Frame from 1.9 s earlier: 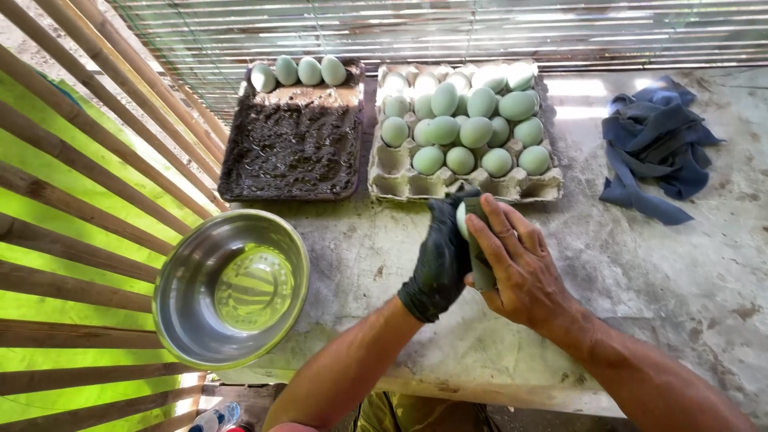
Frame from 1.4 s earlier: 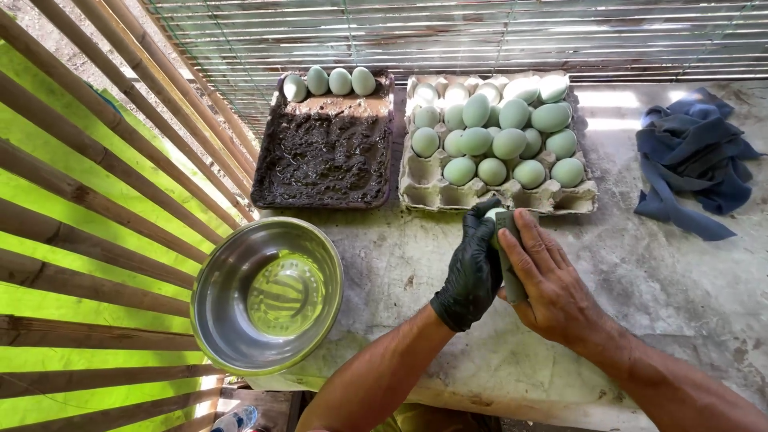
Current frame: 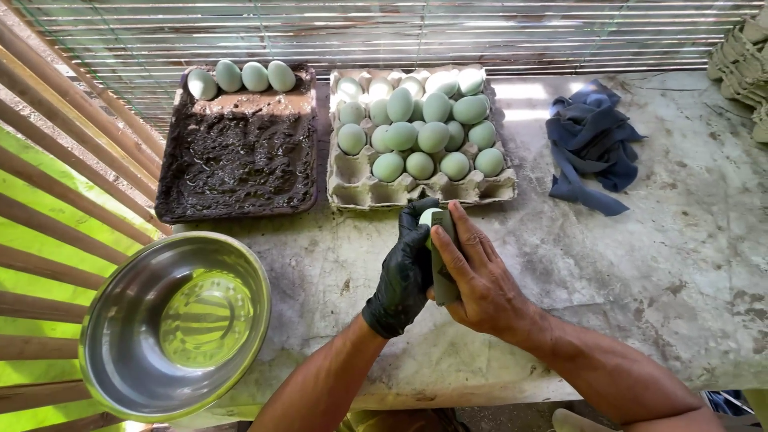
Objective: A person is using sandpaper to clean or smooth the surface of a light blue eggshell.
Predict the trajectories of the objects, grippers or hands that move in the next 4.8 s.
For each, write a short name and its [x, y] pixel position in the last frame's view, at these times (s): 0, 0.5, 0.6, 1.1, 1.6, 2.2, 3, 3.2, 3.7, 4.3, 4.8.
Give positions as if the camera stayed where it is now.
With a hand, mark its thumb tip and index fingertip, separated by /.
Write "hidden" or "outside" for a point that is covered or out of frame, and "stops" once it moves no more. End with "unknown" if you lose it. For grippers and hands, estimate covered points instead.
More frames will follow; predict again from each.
pale blue-green egg: [430, 222] [430, 221] [424, 212] [414, 198] [451, 232] [447, 227] [436, 236] [433, 235] [435, 244] [438, 255] [447, 247]
gray-green sandpaper sheet: [444, 256] [447, 251] [441, 254] [439, 250] [473, 233] [502, 229] [459, 239] [459, 238] [451, 245] [461, 243] [464, 238]
left hand: [438, 222]/[444, 201] [458, 296]/[449, 207] [416, 213]/[427, 190] [401, 195]/[407, 169] [444, 219]/[445, 194] [428, 207]/[450, 197] [412, 210]/[445, 207] [415, 216]/[436, 209] [431, 220]/[447, 210] [437, 235]/[453, 220] [426, 221]/[449, 215]
right hand: [422, 289]/[430, 229] [425, 285]/[431, 227] [421, 288]/[425, 230] [426, 283]/[419, 243] [461, 266]/[454, 204] [503, 253]/[494, 199] [452, 263]/[451, 213] [453, 264]/[447, 221] [448, 281]/[431, 250] [455, 283]/[440, 241] [458, 263]/[452, 215]

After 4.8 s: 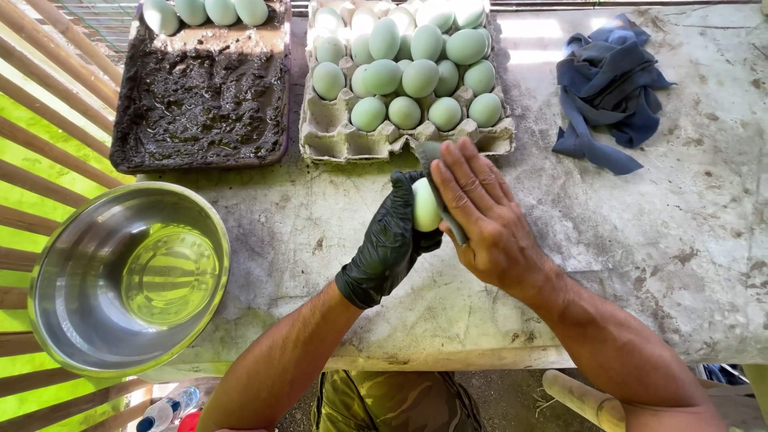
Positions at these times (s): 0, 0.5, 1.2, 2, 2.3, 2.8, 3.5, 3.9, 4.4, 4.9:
pale blue-green egg: [426, 205] [411, 175] [398, 176] [422, 197] [394, 176] [393, 173] [425, 187] [403, 165] [452, 218] [413, 160]
gray-green sandpaper sheet: [443, 194] [422, 209] [417, 214] [438, 213] [421, 219] [419, 221] [444, 216] [430, 214] [466, 215] [438, 206]
left hand: [402, 175]/[431, 169] [379, 152]/[417, 156] [369, 158]/[405, 161] [453, 231]/[433, 181] [388, 167]/[392, 144] [422, 181]/[429, 156] [434, 187]/[433, 159] [385, 160]/[387, 140] [462, 220]/[460, 177] [402, 160]/[406, 130]
right hand: [436, 223]/[429, 167] [419, 249]/[404, 205] [408, 257]/[395, 211] [426, 244]/[425, 182] [410, 253]/[406, 197] [406, 257]/[395, 203] [430, 251]/[427, 189] [410, 253]/[407, 199] [466, 243]/[448, 183] [425, 238]/[419, 190]

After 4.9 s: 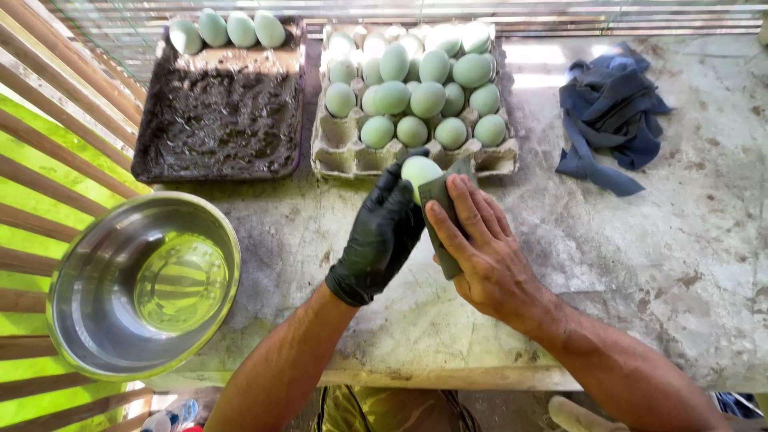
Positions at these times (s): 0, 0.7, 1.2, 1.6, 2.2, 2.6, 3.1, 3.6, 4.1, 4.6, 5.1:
pale blue-green egg: [421, 176] [417, 176] [428, 191] [431, 191] [438, 201] [420, 179] [447, 222] [417, 179] [442, 221] [423, 183] [436, 206]
gray-green sandpaper sheet: [444, 222] [443, 225] [452, 217] [452, 223] [456, 218] [447, 220] [461, 227] [443, 228] [458, 225] [449, 225] [455, 221]
left hand: [411, 177]/[415, 148] [411, 179]/[413, 151] [435, 191]/[437, 151] [436, 196]/[433, 157] [455, 204]/[455, 180] [414, 182]/[423, 167] [462, 223]/[462, 183] [416, 180]/[417, 152] [462, 225]/[457, 174] [424, 185]/[426, 158] [458, 209]/[454, 176]
right hand: [430, 252]/[426, 205] [433, 258]/[427, 212] [446, 243]/[438, 195] [435, 252]/[435, 202] [446, 240]/[443, 193] [441, 245]/[433, 202] [450, 252]/[441, 201] [435, 254]/[426, 206] [444, 252]/[438, 199] [436, 252]/[432, 201] [444, 247]/[440, 192]

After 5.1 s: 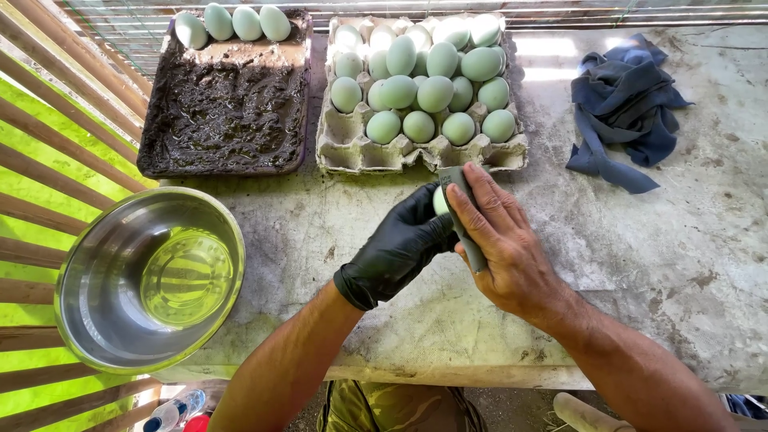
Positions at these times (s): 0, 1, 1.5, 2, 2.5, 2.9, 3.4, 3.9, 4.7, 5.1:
pale blue-green egg: [443, 203] [422, 174] [450, 219] [434, 189] [431, 188] [429, 187] [440, 207] [445, 214] [452, 225] [443, 203]
left hand: [465, 206]/[462, 173] [422, 173]/[426, 153] [472, 231]/[459, 166] [441, 194]/[436, 157] [470, 229]/[467, 179] [440, 191]/[435, 164] [461, 223]/[445, 159] [475, 222]/[478, 190] [465, 213]/[467, 185] [457, 207]/[458, 179]

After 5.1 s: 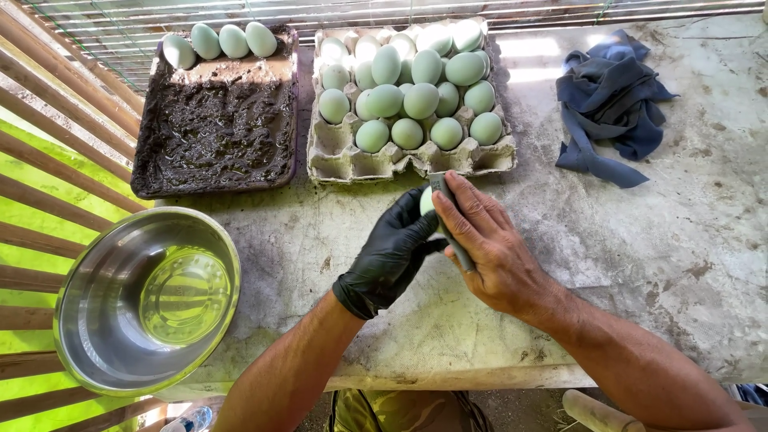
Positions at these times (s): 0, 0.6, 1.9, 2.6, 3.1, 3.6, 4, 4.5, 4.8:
pale blue-green egg: [430, 204] [426, 187] [444, 224] [430, 206] [420, 193] [447, 220] [416, 207] [418, 214] [427, 222]
gray-green sandpaper sheet: [450, 221] [447, 226] [466, 232] [445, 221] [445, 220] [464, 215] [444, 226] [444, 225] [447, 215]
left hand: [443, 208]/[444, 180] [431, 195]/[426, 163] [467, 237]/[457, 194] [435, 202]/[436, 167] [427, 199]/[425, 167] [441, 216]/[447, 183] [412, 203]/[436, 181] [400, 194]/[423, 191] [414, 199]/[437, 194]
right hand: [443, 249]/[430, 195] [430, 252]/[428, 200] [449, 250]/[433, 195] [438, 239]/[427, 198] [441, 241]/[428, 190] [458, 234]/[448, 180] [437, 256]/[425, 212] [438, 244]/[430, 196] [446, 234]/[435, 186]

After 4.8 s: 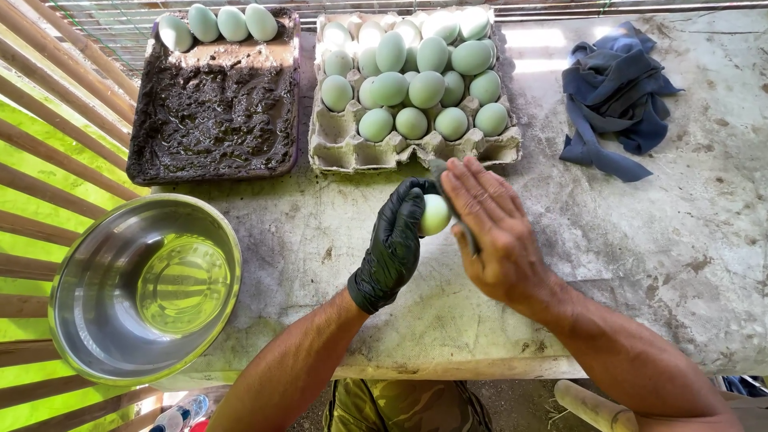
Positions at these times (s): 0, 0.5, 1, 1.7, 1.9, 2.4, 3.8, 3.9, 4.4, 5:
pale blue-green egg: [433, 214] [429, 210] [410, 202] [415, 198] [429, 222] [424, 204] [427, 188] [424, 197] [440, 211] hidden
gray-green sandpaper sheet: [455, 206] [462, 207] [436, 234] [445, 227] [451, 212] [431, 235] [437, 227] [449, 211] [461, 218] [449, 213]
left hand: [421, 190]/[444, 185] [406, 183]/[437, 181] [395, 188]/[433, 196] [413, 170]/[452, 194] [402, 169]/[451, 195] [418, 198]/[434, 184] [409, 177]/[432, 159] [422, 185]/[439, 163] [431, 194]/[447, 178] [428, 182]/[451, 180]
right hand: [453, 225]/[443, 177] [460, 222]/[450, 178] [433, 265]/[400, 248] [442, 254]/[404, 238] [470, 232]/[426, 199] [432, 250]/[423, 214] [419, 269]/[407, 226] [431, 245]/[427, 193] [454, 252]/[446, 193] [436, 256]/[417, 212]

